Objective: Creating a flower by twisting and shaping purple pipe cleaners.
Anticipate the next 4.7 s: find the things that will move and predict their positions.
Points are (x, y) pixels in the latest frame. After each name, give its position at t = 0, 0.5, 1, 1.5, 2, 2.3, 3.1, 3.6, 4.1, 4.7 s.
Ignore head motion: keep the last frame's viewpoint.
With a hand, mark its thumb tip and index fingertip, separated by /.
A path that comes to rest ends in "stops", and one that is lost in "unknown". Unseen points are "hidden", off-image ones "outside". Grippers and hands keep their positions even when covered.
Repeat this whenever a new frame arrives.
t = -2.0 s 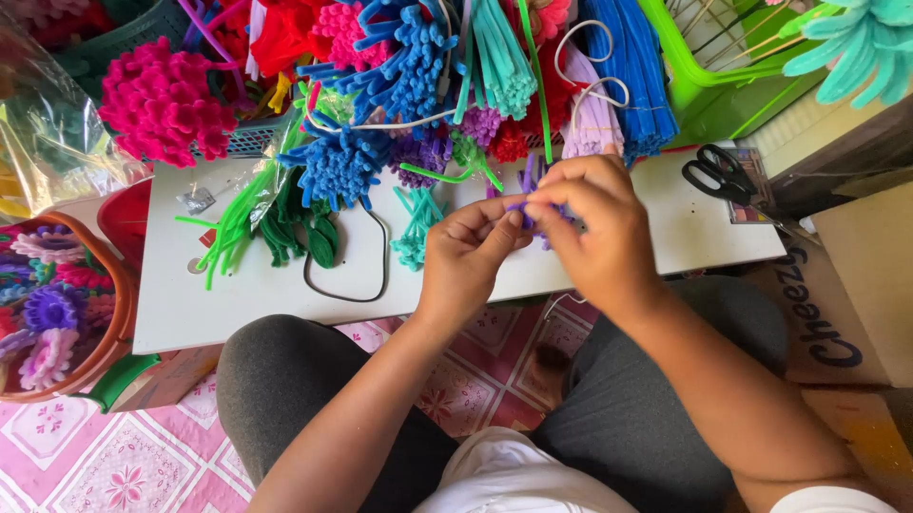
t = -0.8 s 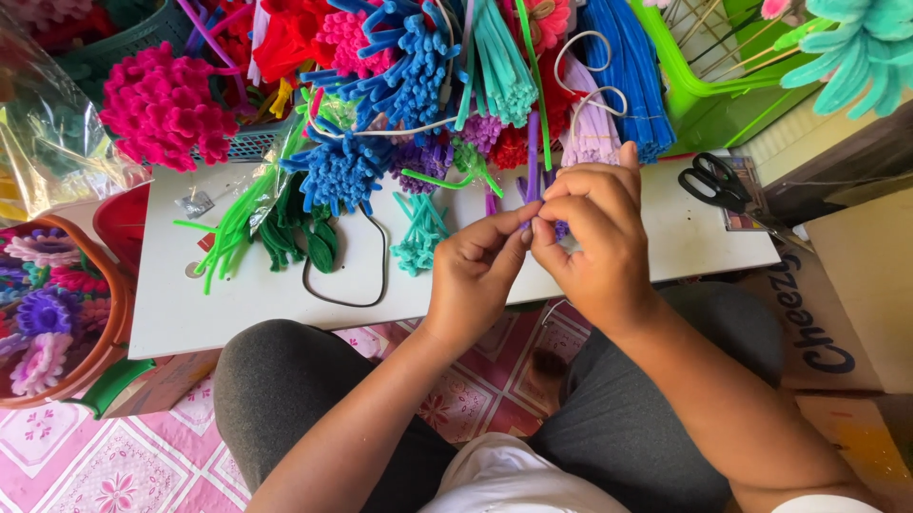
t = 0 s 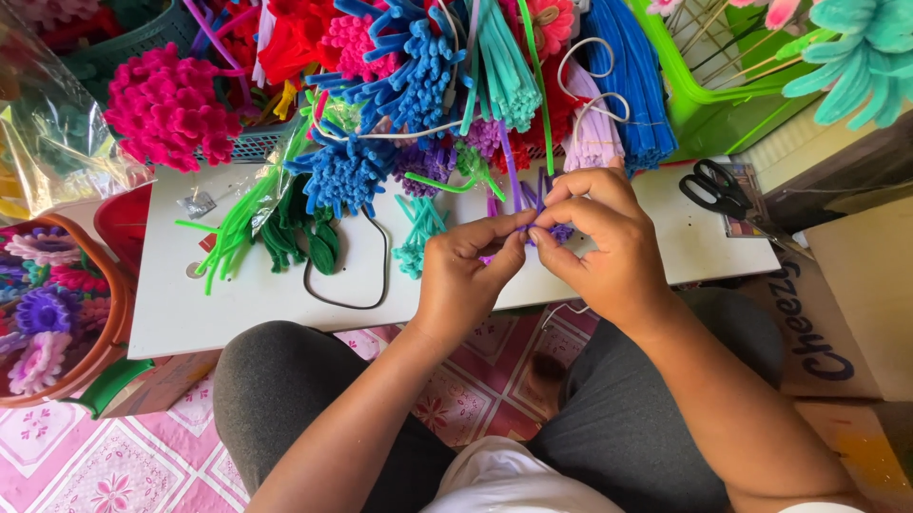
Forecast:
left hand: (518, 239)/(528, 217) (526, 241)/(533, 212) (533, 241)/(536, 211) (526, 240)/(536, 212) (531, 251)/(538, 203) (535, 243)/(535, 220) (528, 232)/(530, 235) (527, 235)/(533, 231) (525, 234)/(532, 229) (533, 240)/(545, 245)
right hand: (531, 226)/(542, 225) (542, 220)/(548, 219) (542, 223)/(552, 219) (542, 215)/(551, 221) (546, 219)/(549, 204) (550, 223)/(552, 216) (541, 237)/(534, 241) (548, 246)/(544, 224) (547, 251)/(553, 220) (547, 248)/(539, 238)

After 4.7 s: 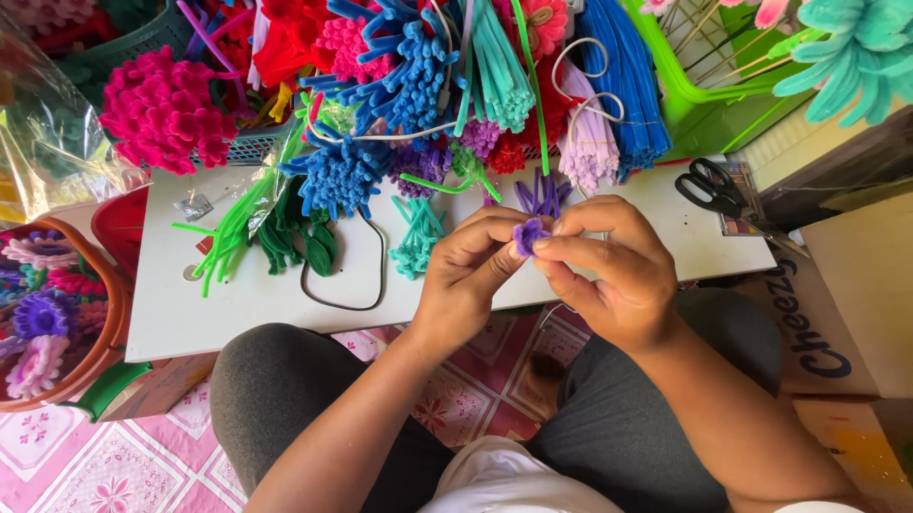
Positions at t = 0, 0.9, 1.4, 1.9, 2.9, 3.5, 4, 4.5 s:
purple pipe cleaner flower: (529, 238) (547, 217) (491, 182) (471, 197) (541, 258) (548, 260) (543, 268) (541, 265)
left hand: (530, 243)/(542, 247) (547, 217)/(555, 220) (487, 184)/(505, 191) (469, 201)/(481, 212) (540, 264)/(548, 239) (539, 273)/(554, 258) (539, 280)/(546, 265) (529, 270)/(537, 262)
right hand: (543, 251)/(536, 241) (542, 226)/(535, 226) (523, 243)/(513, 264) (501, 267)/(502, 289) (545, 264)/(552, 244) (559, 268)/(559, 252) (554, 271)/(554, 253) (561, 260)/(557, 239)

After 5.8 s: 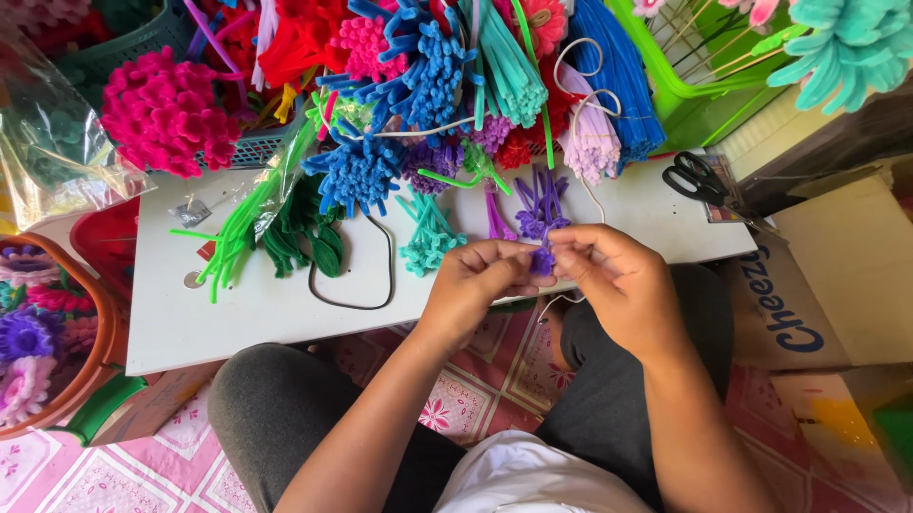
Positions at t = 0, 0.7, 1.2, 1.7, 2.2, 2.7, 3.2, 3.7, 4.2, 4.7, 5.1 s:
purple pipe cleaner flower: (542, 261) (542, 254) (532, 250) (545, 234) hidden hidden hidden hidden hidden hidden hidden
long purple pipe cleaner: hidden hidden hidden hidden hidden hidden hidden (511, 223) (670, 176) (516, 245) (508, 261)
left hand: (523, 261)/(536, 253) (539, 269)/(545, 254) (499, 256)/(529, 238) (495, 247)/(504, 220) (480, 232)/(489, 209) (492, 235)/(496, 210) (484, 233)/(483, 207) (508, 222)/(507, 178) (488, 260)/(488, 258) (509, 231)/(495, 167) (493, 239)/(495, 218)
right hand: (557, 255)/(548, 237) (545, 256)/(540, 234) (579, 242)/(563, 231) (565, 220)/(557, 214) (567, 221)/(555, 214) (552, 225)/(543, 217) (463, 159)/(454, 160) (543, 269)/(543, 250) (902, 106)/(896, 79) (509, 208)/(502, 178) (488, 236)/(487, 218)

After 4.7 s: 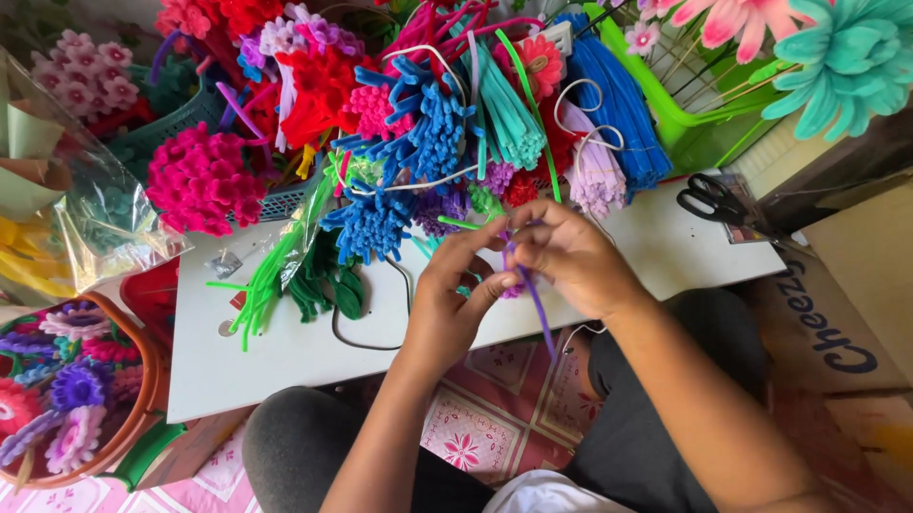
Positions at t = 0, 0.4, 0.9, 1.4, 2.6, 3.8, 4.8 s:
long purple pipe cleaner: (528, 285) (522, 301) (519, 305) (505, 269) (501, 283) (487, 278) (506, 283)
left hand: (518, 274)/(502, 214) (505, 281)/(505, 261) (501, 278)/(493, 269) (501, 266)/(502, 272) (515, 284)/(512, 285) (485, 257)/(488, 261) (483, 269)/(478, 270)
right hand: (520, 250)/(513, 220) (502, 276)/(501, 258) (507, 287)/(502, 275) (518, 269)/(516, 255) (527, 269)/(530, 274) (504, 259)/(501, 259) (492, 274)/(485, 270)

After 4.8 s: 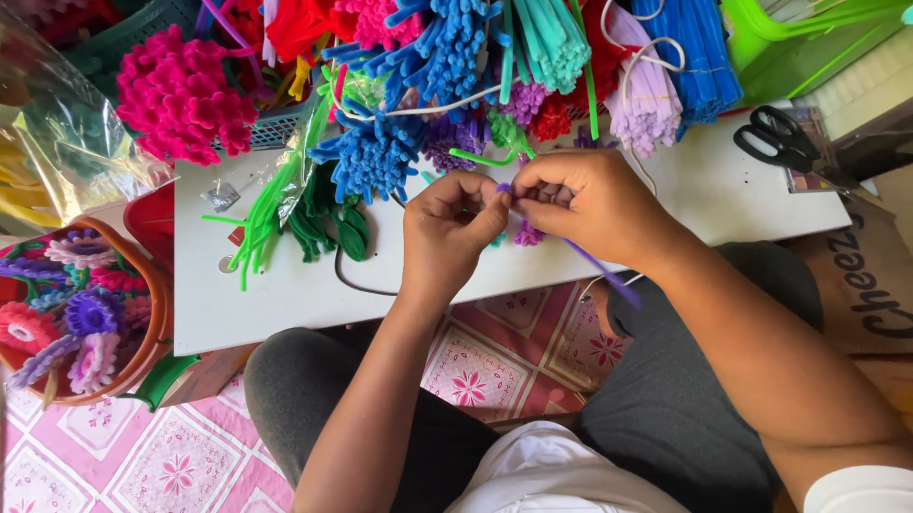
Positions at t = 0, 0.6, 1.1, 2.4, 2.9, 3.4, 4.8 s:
long purple pipe cleaner: (535, 217) (503, 242) (493, 289) (520, 290) (528, 270) (561, 249) (537, 210)
left hand: (509, 198)/(502, 200) (513, 198)/(509, 207) (520, 207)/(519, 213) (562, 228)/(558, 231) (554, 227)/(546, 223) (526, 208)/(525, 204) (545, 216)/(536, 213)
right hand: (519, 205)/(511, 200) (533, 192)/(524, 179) (534, 211)/(519, 204) (564, 214)/(555, 222) (569, 217)/(567, 223) (546, 223)/(546, 208) (555, 210)/(552, 202)

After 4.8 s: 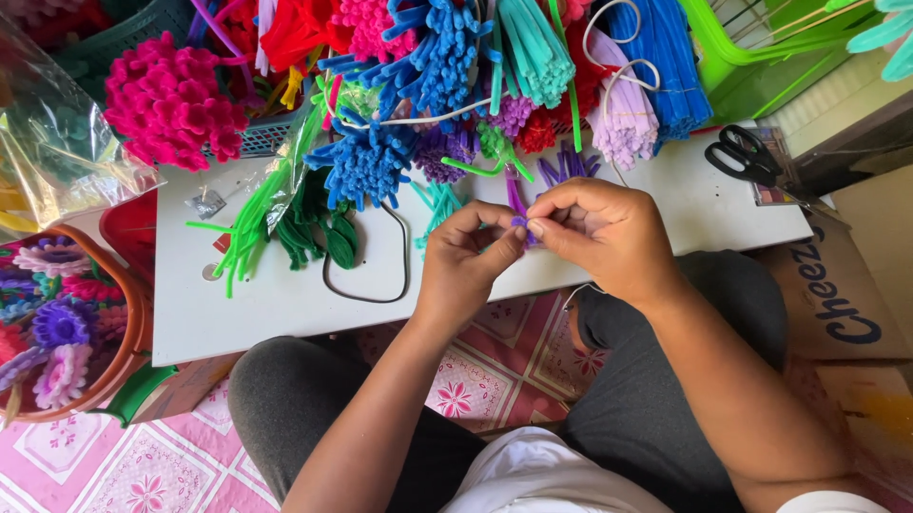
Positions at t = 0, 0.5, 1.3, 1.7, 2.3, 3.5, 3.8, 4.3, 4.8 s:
long purple pipe cleaner: (521, 225) (519, 231) (545, 256) (532, 250) (545, 252) (546, 280) (548, 265) (558, 265) (550, 263)
left hand: (529, 230)/(520, 227) (531, 236)/(523, 240) (545, 254)/(544, 251) (533, 255)/(530, 254) (559, 255)/(554, 251) (531, 243)/(527, 239) (527, 234)/(522, 228) (537, 238)/(532, 232) (544, 249)/(533, 244)
right hand: (537, 225)/(535, 217) (540, 229)/(533, 221) (558, 257)/(557, 263) (558, 245)/(545, 243) (560, 255)/(571, 253) (540, 248)/(528, 248) (566, 245)/(570, 251) (546, 241)/(540, 232) (555, 242)/(551, 236)

